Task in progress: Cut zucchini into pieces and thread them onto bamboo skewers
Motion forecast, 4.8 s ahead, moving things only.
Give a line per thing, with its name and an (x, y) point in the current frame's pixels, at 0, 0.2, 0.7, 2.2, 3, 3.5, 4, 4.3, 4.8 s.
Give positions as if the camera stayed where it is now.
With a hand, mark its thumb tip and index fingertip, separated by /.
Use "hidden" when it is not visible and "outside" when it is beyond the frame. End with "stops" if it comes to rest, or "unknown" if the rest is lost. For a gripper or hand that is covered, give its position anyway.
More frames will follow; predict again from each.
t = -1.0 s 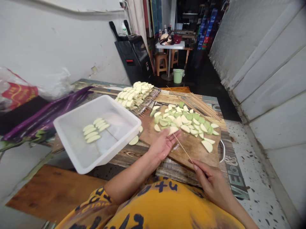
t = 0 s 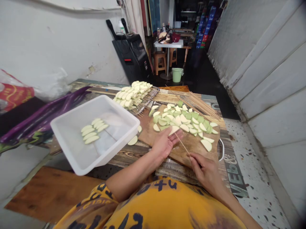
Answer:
half-moon zucchini slice: (174, 130) (175, 130) (180, 134) (186, 156) (185, 155) (186, 154) stops
half-moon zucchini slice: hidden hidden hidden (167, 126) (168, 129) (171, 131) (174, 131) stops
left hand: (172, 127)/(173, 127) (172, 127)/(174, 127) (179, 133)/(182, 133) (162, 126)/(168, 126) (166, 127)/(170, 126) (169, 129)/(171, 129) (171, 127)/(175, 128) stops
right hand: (191, 159)/(187, 157) (190, 157)/(186, 161) (191, 155)/(188, 160) (191, 164)/(185, 167) (190, 163)/(185, 166) (190, 162)/(186, 165) stops

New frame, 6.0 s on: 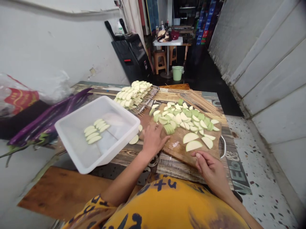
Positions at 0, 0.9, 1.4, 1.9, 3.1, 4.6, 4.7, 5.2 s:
bamboo skewer: (193, 142) (183, 151) (183, 150) (184, 149) (185, 149) (188, 141) stops
half-moon zucchini slice: (194, 146) (185, 154) (185, 152) (185, 152) (186, 152) (189, 144) stops
half-moon zucchini slice: (190, 137) (180, 147) (180, 145) (181, 145) (182, 144) (186, 136) stops
half-moon zucchini slice: hidden (166, 124) (169, 125) (169, 125) (174, 130) (183, 129) stops
left hand: (168, 135)/(163, 125) (160, 123)/(167, 122) (165, 124)/(172, 121) (165, 125)/(171, 122) (173, 126)/(174, 129) (184, 139)/(186, 139) (188, 139)/(190, 141) (189, 141)/(190, 143)
right hand: (197, 154)/(193, 156) (191, 161)/(186, 164) (190, 160)/(187, 164) (191, 160)/(187, 163) (191, 161)/(187, 164) (193, 153)/(189, 155) (191, 152)/(187, 155) (191, 156)/(187, 157)

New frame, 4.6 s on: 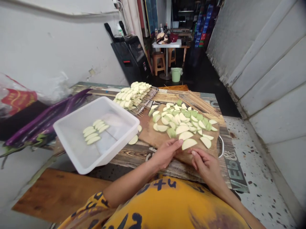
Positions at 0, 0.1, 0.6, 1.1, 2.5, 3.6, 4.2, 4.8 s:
bamboo skewer: (188, 141) (187, 140) (187, 142) (188, 143) (188, 146) (188, 148) (186, 151) (182, 153)
half-moon zucchini slice: (189, 144) (189, 143) (189, 145) (190, 148) (189, 150) (189, 152) (188, 154) (184, 156)
half-moon zucchini slice: (185, 135) (184, 135) (184, 137) (185, 136) (186, 143) (185, 144) (184, 146) (179, 149)
half-moon zucchini slice: (182, 129) (181, 129) (181, 131) (183, 130) (183, 135) (182, 137) (180, 139) (175, 142)
left hand: (183, 139)/(185, 138) (188, 138)/(190, 140) (189, 141)/(190, 142) (189, 136)/(192, 141) (178, 131)/(181, 129) (165, 125)/(164, 123) (167, 128)/(164, 124) (161, 124)/(167, 124)
right hand: (193, 152)/(189, 155) (191, 151)/(187, 155) (190, 155)/(186, 156) (192, 155)/(187, 158) (192, 158)/(187, 159) (192, 159)/(187, 162) (191, 162)/(187, 165) (187, 162)/(184, 167)

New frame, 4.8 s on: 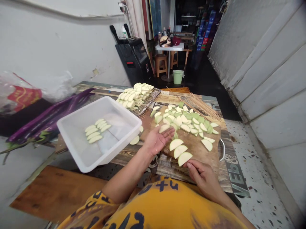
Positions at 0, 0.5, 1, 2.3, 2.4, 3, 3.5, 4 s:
half-moon zucchini slice: (164, 128) (167, 129) (167, 128) (171, 130) (171, 130) (170, 129) (171, 131) (173, 133)
left hand: (163, 125)/(168, 125) (165, 126)/(168, 126) (165, 126)/(168, 125) (169, 126)/(171, 128) (169, 126)/(171, 129) (169, 125)/(169, 128) (170, 128)/(171, 128) (171, 129)/(173, 130)

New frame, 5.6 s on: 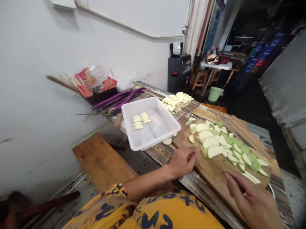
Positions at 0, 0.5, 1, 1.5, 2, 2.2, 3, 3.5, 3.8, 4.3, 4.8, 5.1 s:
bamboo skewer: (219, 159) (157, 117) (159, 120) (161, 123) stops
half-moon zucchini slice: (215, 151) (154, 115) (156, 117) stops
half-moon zucchini slice: (210, 142) (153, 113) (155, 115) stops
half-moon zucchini slice: (206, 135) (151, 112) (152, 113) stops
half-moon zucchini slice: (202, 128) (149, 110) (151, 111) stops
bamboo skewer: hidden hidden hidden hidden hidden hidden (266, 120) (239, 178) (238, 176) (221, 172) (228, 171) (225, 173)
half-moon zucchini slice: hidden hidden hidden hidden hidden hidden hidden hidden (206, 152) (214, 154) (221, 158) (213, 147)
left hand: (198, 154)/(199, 147) (190, 158)/(195, 157) (190, 159)/(194, 160) (190, 157)/(194, 155) (189, 157)/(190, 154) (189, 157)/(191, 155) (200, 160)/(201, 152) (206, 159)/(208, 148) (207, 157)/(208, 143) (215, 149)/(218, 148) (222, 156)/(225, 150) (210, 144)/(213, 144)
right hand: (225, 180)/(221, 173) (154, 119)/(157, 118) (154, 120)/(155, 116) (238, 144)/(238, 146) (249, 146)/(252, 144) (242, 144)/(245, 142) (262, 156)/(257, 151) (247, 196)/(240, 188) (251, 198)/(240, 188) (233, 190)/(224, 182) (235, 183)/(226, 173) (242, 204)/(233, 189)

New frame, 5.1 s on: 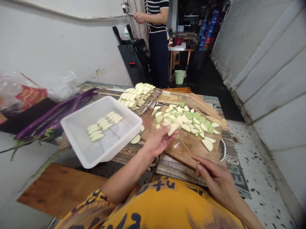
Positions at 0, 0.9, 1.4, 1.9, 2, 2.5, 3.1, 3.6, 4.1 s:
bamboo skewer: (186, 148) (184, 147) (184, 146) (185, 147) (184, 146) (182, 145) (180, 144) (181, 144) (182, 136)
half-moon zucchini slice: (173, 128) (172, 129) (173, 130) (174, 131) (175, 131) (173, 127) (174, 128) (176, 130) (185, 140)
left hand: (171, 127)/(173, 126) (170, 128)/(171, 127) (171, 129)/(172, 128) (171, 128)/(172, 128) (172, 128)/(172, 128) (172, 123)/(172, 122) (174, 124)/(172, 124) (176, 126)/(175, 126) (186, 135)/(184, 138)
right hand: (200, 167)/(193, 158) (196, 164)/(188, 156) (197, 164)/(190, 156) (195, 162)/(189, 155) (195, 160)/(188, 154) (187, 152)/(182, 153) (185, 153)/(182, 151) (183, 149)/(179, 149) (187, 147)/(184, 148)

